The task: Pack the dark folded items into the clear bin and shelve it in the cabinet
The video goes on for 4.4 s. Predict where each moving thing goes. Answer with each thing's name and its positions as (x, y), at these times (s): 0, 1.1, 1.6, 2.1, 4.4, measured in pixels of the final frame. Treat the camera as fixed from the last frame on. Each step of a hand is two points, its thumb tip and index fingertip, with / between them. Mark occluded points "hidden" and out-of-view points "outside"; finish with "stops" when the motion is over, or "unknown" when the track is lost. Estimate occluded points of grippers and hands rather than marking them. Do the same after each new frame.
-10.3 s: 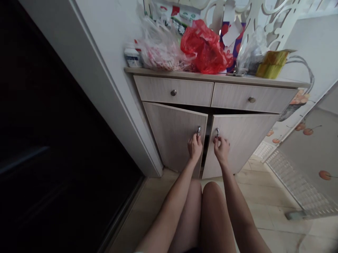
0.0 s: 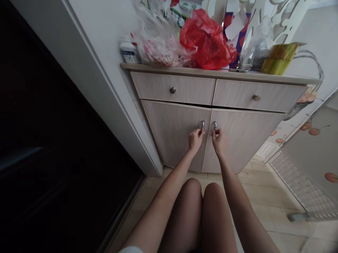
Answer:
light wood cabinet door (left-hinged): (178, 138) (116, 153) stops
light wood cabinet door (right-hinged): (239, 143) (290, 173) stops
left hand: (203, 133)/(203, 133) (200, 142)/(193, 150) (193, 116)/(198, 132) (200, 119)/(200, 131) (181, 136)/(181, 135)
right hand: (213, 130)/(214, 134) (209, 144)/(211, 153) unknown

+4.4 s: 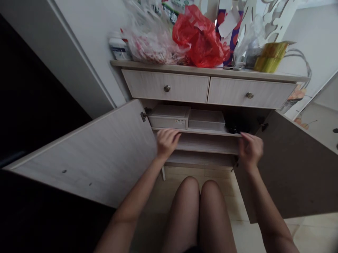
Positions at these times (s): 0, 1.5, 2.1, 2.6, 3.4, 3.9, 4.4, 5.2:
clear plastic bin: (206, 121) (202, 177) stops
black patterned folded umbrella: (231, 124) (231, 124) (229, 122) (218, 140) (200, 166) (203, 165) stops
navy folded umbrella: (238, 124) (238, 124) (238, 124) (238, 124) (238, 124) (237, 123) (219, 146) (202, 174)
left hand: (177, 135)/(177, 133) (178, 182)/(178, 173) (179, 182)/(181, 172) (180, 183)/(182, 173) (180, 182)/(179, 170) (179, 180)/(178, 169) stops

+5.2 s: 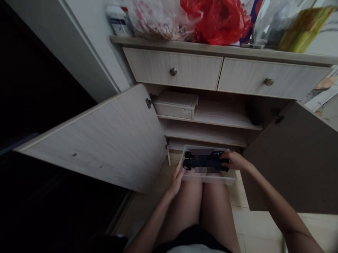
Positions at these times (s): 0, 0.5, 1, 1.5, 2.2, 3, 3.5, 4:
clear plastic bin: (208, 166) (208, 166) (208, 166) (209, 166) (207, 166) (207, 166) (207, 165) (239, 148)
dark plaid folded umbrella: (254, 114) (253, 113) (243, 122) (208, 172) stops
white plastic box: (176, 105) (176, 105) (176, 105) (176, 105) (176, 105) (191, 109) (195, 110) (182, 127)
left hand: (184, 167)/(183, 157) (184, 167)/(183, 157) (183, 167)/(182, 158) (181, 167)/(184, 157) (181, 162)/(183, 156) (206, 113)/(204, 106) (175, 106)/(176, 111) (154, 125)/(158, 126)
right hand: (224, 160)/(219, 157) (248, 123)/(252, 121) (254, 130)/(256, 130) (229, 173)/(227, 172) (230, 164)/(224, 160) (231, 164)/(225, 159) (231, 165)/(227, 161) (262, 157)/(258, 152)

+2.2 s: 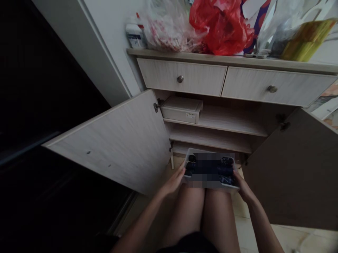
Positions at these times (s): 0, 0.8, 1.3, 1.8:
clear plastic bin: (210, 170) (210, 170) (210, 169) (243, 154)
white plastic box: (182, 110) (196, 113) (200, 114) (186, 131)
left hand: (184, 165)/(186, 159) (210, 117)/(208, 110) (181, 110)/(182, 115) (160, 127)/(164, 128)
right hand: (233, 170)/(227, 165) (234, 170)/(228, 164) (234, 171)/(230, 166) (266, 164)/(263, 158)

